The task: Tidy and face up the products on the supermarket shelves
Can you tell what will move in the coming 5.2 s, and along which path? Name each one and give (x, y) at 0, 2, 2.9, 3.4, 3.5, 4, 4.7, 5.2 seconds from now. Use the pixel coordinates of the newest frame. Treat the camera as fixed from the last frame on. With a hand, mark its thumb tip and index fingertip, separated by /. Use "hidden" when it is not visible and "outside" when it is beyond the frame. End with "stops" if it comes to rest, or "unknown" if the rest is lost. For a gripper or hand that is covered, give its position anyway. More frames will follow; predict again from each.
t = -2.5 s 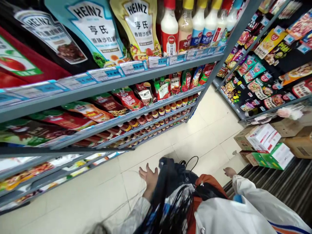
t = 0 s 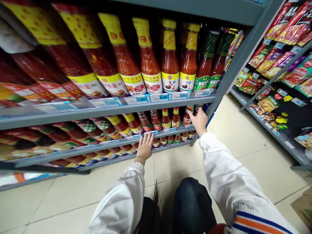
left hand: (149, 147)/(152, 134) (144, 147)/(141, 135) stops
right hand: (188, 111)/(195, 110) (196, 105)/(199, 103) (171, 108)/(180, 111) (173, 109)/(178, 108) stops

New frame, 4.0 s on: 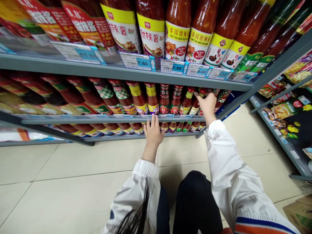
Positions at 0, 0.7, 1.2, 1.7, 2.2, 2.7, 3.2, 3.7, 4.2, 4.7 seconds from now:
right hand: (196, 93)/(203, 93) (197, 94)/(203, 94) (197, 91)/(202, 95) (196, 94)/(201, 98) (199, 109)/(202, 106) (195, 99)/(200, 103) (183, 97)/(191, 97) (185, 98)/(191, 100) (174, 91)/(182, 95) unknown

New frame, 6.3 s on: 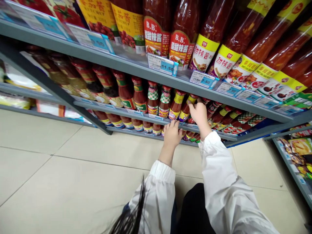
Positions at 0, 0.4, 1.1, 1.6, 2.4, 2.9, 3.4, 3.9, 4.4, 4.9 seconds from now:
left hand: (181, 129)/(179, 121) (180, 128)/(179, 121) (179, 127)/(181, 124) (177, 124)/(180, 123) (168, 91)/(165, 90) (166, 91)/(161, 94) (163, 95)/(163, 91) (156, 87)/(150, 89) (169, 94)/(161, 88) (157, 96)/(154, 90)
right hand: (188, 102)/(193, 101) (187, 100)/(196, 104) (174, 97)/(184, 101) (176, 99)/(184, 102) (174, 190)/(171, 190) (181, 189)/(179, 190) (178, 186)/(176, 187) (176, 184)/(174, 186) stops

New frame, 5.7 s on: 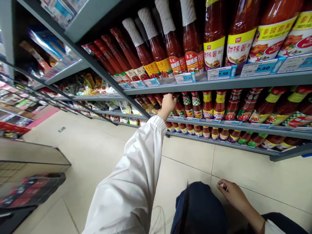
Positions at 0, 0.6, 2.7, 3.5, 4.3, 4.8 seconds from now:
left hand: (177, 96)/(176, 95) (177, 96)/(176, 93) (160, 98)/(157, 93) unknown
right hand: (218, 184)/(217, 187) (216, 185)/(216, 188) (217, 181)/(219, 186) (218, 181)/(220, 186) (215, 179)/(217, 183) (215, 176)/(217, 182)

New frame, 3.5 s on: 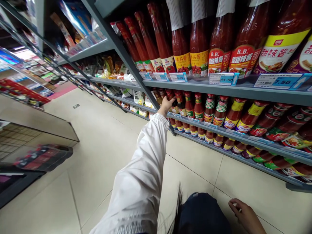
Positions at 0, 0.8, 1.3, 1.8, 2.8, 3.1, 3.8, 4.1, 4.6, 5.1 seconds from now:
right hand: (228, 202)/(228, 206) (225, 198)/(225, 202) (223, 194)/(224, 200) (223, 193)/(223, 198) outside outside (301, 165)/(310, 169) (304, 167)/(311, 169) (284, 160)/(283, 160) (286, 160)/(287, 162)

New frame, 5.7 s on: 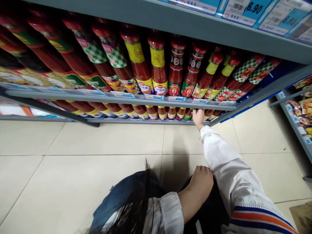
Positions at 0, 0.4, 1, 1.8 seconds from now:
right hand: (194, 109)/(193, 110) (192, 108)/(192, 107) (190, 108)/(193, 109) (178, 106)/(181, 109)

